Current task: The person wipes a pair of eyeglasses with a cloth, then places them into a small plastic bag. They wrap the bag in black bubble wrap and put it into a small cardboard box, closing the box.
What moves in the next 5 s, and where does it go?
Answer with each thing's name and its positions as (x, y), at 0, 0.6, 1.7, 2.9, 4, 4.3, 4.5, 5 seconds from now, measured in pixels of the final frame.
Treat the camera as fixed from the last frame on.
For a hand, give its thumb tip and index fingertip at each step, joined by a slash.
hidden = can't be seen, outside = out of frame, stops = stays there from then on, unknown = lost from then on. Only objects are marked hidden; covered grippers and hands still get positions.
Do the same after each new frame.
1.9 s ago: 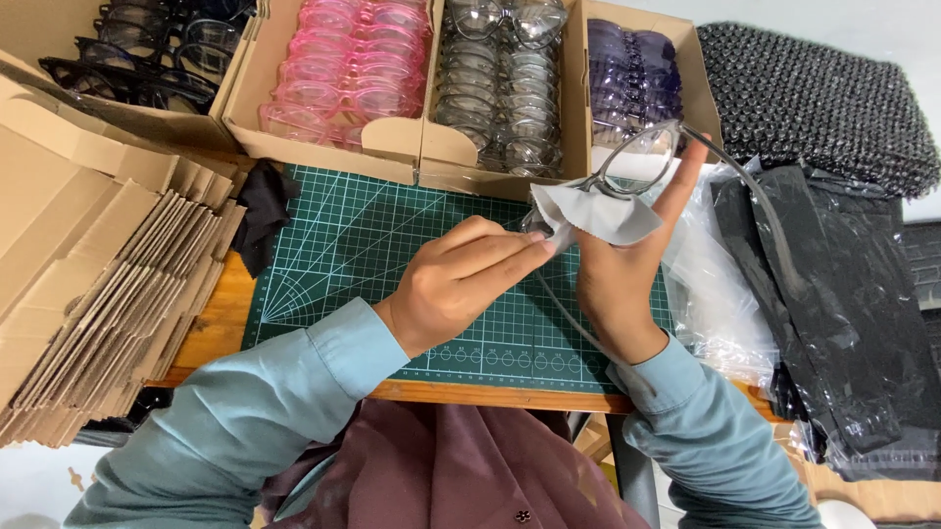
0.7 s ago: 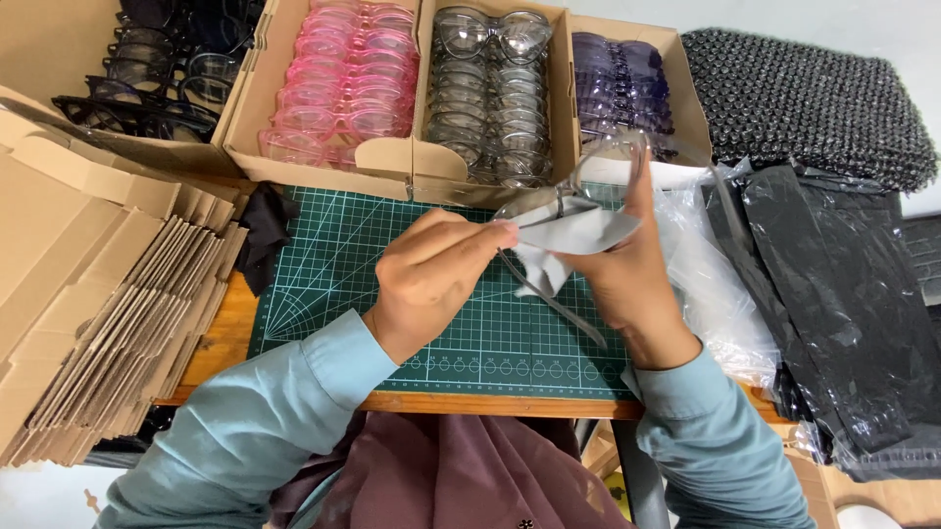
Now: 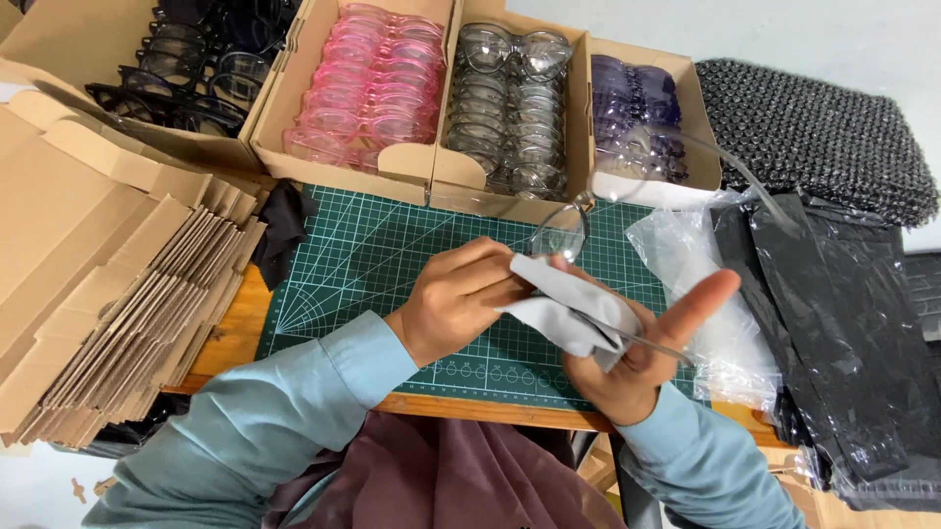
gray translucent eyeglasses: (585, 201) (587, 193) (594, 211) (591, 241) (583, 261) (569, 249) (579, 256) (554, 245)
light gray cleaning cloth: (573, 312) (548, 313) (748, 270) (672, 190) (761, 202) (653, 207) (739, 211) (645, 209)
left hand: (540, 286)/(537, 278) (541, 274)/(553, 268) (535, 263)/(549, 251) (537, 262)/(542, 246) (531, 267)/(547, 252) (521, 258)/(528, 241) (532, 267)/(544, 253) (513, 220)/(515, 199)
right hand: (572, 346)/(720, 299) (560, 318)/(559, 299) (805, 282)/(838, 249) (650, 201)/(683, 153) (746, 198)/(761, 174) (641, 205)/(633, 196) (726, 201)/(743, 174) (628, 213)/(623, 223)

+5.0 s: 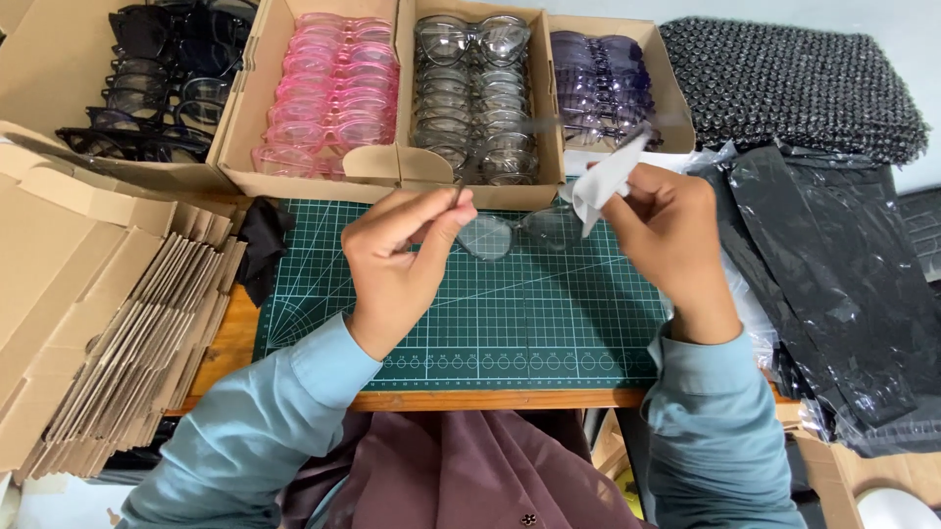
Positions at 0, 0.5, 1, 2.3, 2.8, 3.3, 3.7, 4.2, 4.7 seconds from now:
gray translucent eyeglasses: (518, 226) (524, 237) (567, 237) (581, 200) (577, 199) (576, 202) (570, 196) (562, 187) (566, 194)
light gray cleaning cloth: (606, 179) (513, 266) (612, 206) (657, 166) (634, 165) (631, 172) (622, 170) (620, 161) (645, 163)
left hand: (469, 206)/(467, 185) (485, 208)/(476, 180) (509, 242)/(504, 180) (494, 227)/(493, 216) (494, 227)/(492, 213) (494, 227)/(492, 210) (487, 223)/(486, 206) (475, 212)/(473, 199) (485, 221)/(483, 205)
right hand: (590, 185)/(586, 196) (534, 265)/(498, 238) (587, 215)/(614, 190) (643, 178)/(678, 116) (608, 183)/(729, 88) (604, 183)/(766, 88) (593, 183)/(746, 89) (596, 185)/(727, 86) (648, 162)/(738, 87)

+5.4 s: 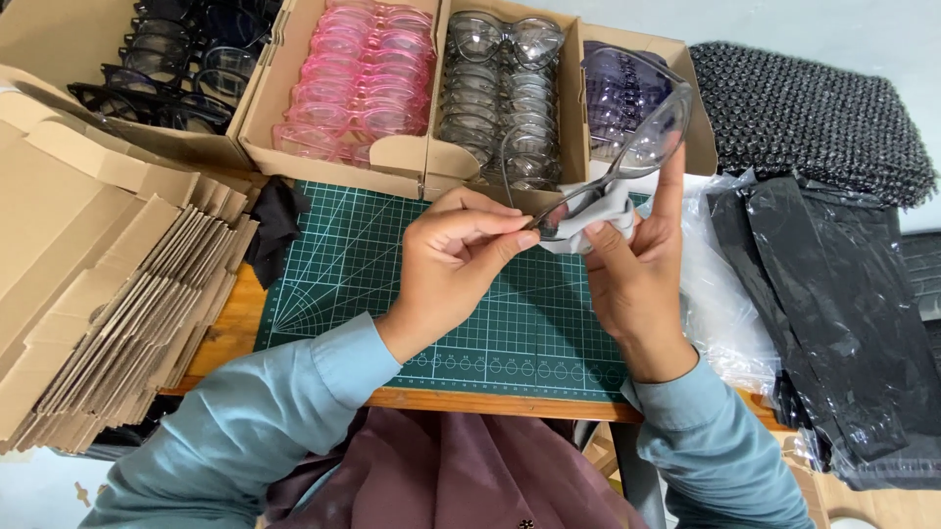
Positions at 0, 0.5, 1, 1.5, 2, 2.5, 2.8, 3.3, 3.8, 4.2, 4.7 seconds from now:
gray translucent eyeglasses: (607, 179) (621, 195) (616, 192) (624, 198) (598, 183) (544, 227) (556, 227) (557, 184) (576, 201) (592, 213) (579, 207)
light gray cleaning cloth: (591, 217) (578, 229) (567, 229) (598, 230) (580, 228) (565, 238) (578, 221) (592, 235) (578, 229) (587, 247) (646, 230)
left hand: (532, 239)/(525, 223) (539, 248)/(534, 231) (523, 235)/(524, 219) (540, 249)/(538, 232) (529, 236)/(525, 219) (516, 243)/(500, 187) (502, 224)/(498, 202) (495, 206)/(494, 186) (547, 275)/(556, 273) (569, 306)/(577, 309) (551, 288)/(554, 286)
right hand: (592, 222)/(675, 133) (559, 237)/(652, 140) (555, 242)/(662, 137) (593, 220)/(663, 135) (573, 221)/(678, 133) (590, 236)/(606, 198) (601, 217)/(585, 247) (604, 220)/(630, 240) (586, 226)/(585, 211) (595, 232)/(584, 236) (676, 222)/(665, 212)

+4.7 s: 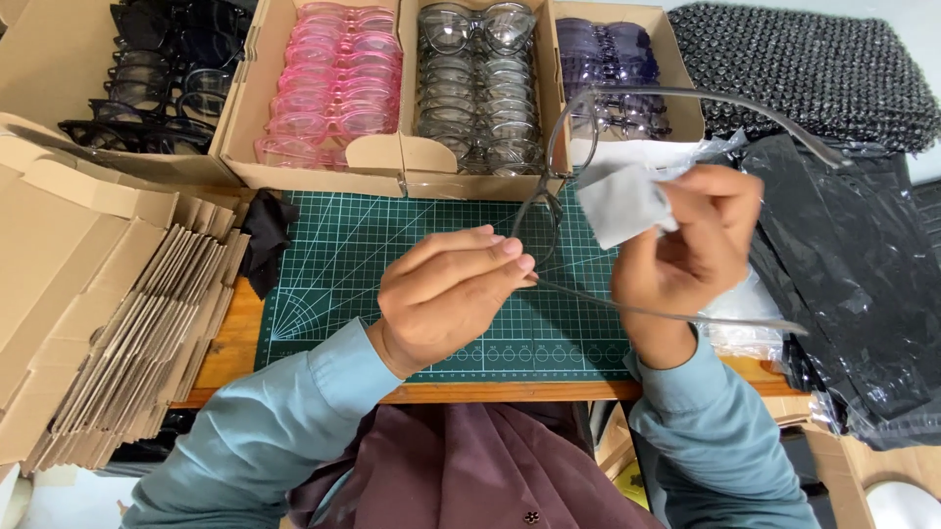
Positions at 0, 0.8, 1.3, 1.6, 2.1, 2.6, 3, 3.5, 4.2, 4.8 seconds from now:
gray translucent eyeglasses: (547, 185) (562, 185) (581, 216) (594, 229) (557, 222) (559, 241) (546, 224) (573, 214) (576, 214) (532, 157)
light gray cleaning cloth: (623, 203) (583, 203) (648, 161) (677, 155) (625, 175) (710, 160) (616, 185) (566, 259) (595, 253) (576, 227)
left hand: (527, 269)/(529, 266) (526, 273)/(528, 271) (525, 272)/(523, 263) (528, 277)/(522, 272) (500, 242)/(496, 236) (508, 257)/(507, 246) (490, 236)/(487, 229) (522, 268)/(517, 262) (533, 270)/(524, 263) (468, 206)/(460, 191)
right hand: (652, 191)/(640, 182) (598, 191)/(586, 190) (647, 154)/(653, 177) (675, 155)/(667, 170) (616, 180)/(618, 178) (709, 149)/(713, 139) (604, 199)/(612, 168) (564, 246)/(546, 239) (590, 249)/(590, 241) (593, 235)/(580, 192)

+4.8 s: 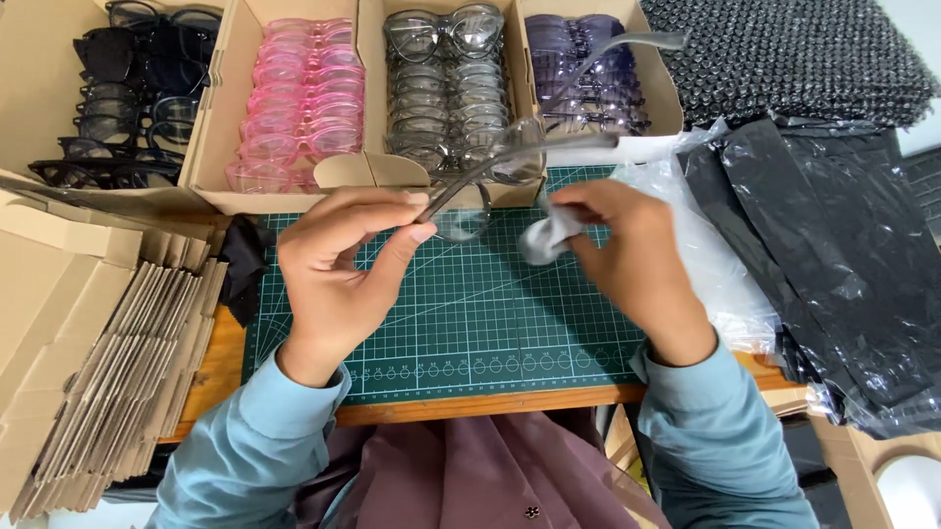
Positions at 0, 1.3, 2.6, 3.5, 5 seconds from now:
gray translucent eyeglasses: (488, 173) (479, 177) (518, 206) (413, 297) (480, 210)
light gray cleaning cloth: (548, 235) (527, 246) stops
left hand: (429, 228)/(417, 215) (388, 198)/(404, 200) (418, 207)/(431, 193) (490, 278)/(465, 242) (402, 202)/(369, 145)
right hand: (569, 240)/(550, 198) (620, 199)/(595, 189) (593, 172)/(573, 143) (486, 259)/(466, 257) (595, 186)/(633, 155)

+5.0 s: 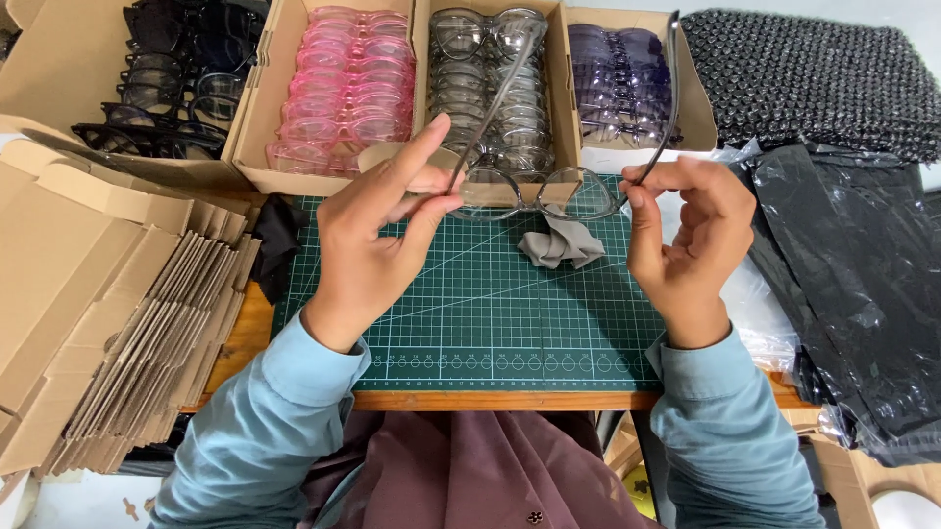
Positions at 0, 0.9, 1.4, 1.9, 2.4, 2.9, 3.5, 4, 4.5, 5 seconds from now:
gray translucent eyeglasses: (529, 203) (542, 217) (535, 223) (681, 242) (800, 310) (885, 332) (639, 173) (570, 219) (536, 244) (519, 239)
small clear plastic bag: hidden hidden hidden hidden (691, 230) (766, 257) (461, 268) (431, 288) (452, 300) (456, 307)
left hand: (452, 189)/(437, 129) (470, 207)/(481, 160) (475, 221)/(527, 196) (542, 240)/(562, 230) (755, 310)/(771, 318) (743, 226)/(795, 226) (490, 227)/(484, 184) (470, 246)/(483, 225) (499, 269)/(512, 236) (490, 254)/(510, 224)
right hand: (641, 190)/(686, 162) (547, 218)/(531, 210) (533, 221)/(523, 218) (700, 265)/(698, 242) (797, 320)/(830, 309) (859, 346)/(906, 341) (646, 178)/(659, 131) (577, 220)/(579, 186) (541, 249)/(533, 203) (563, 185)/(593, 178)

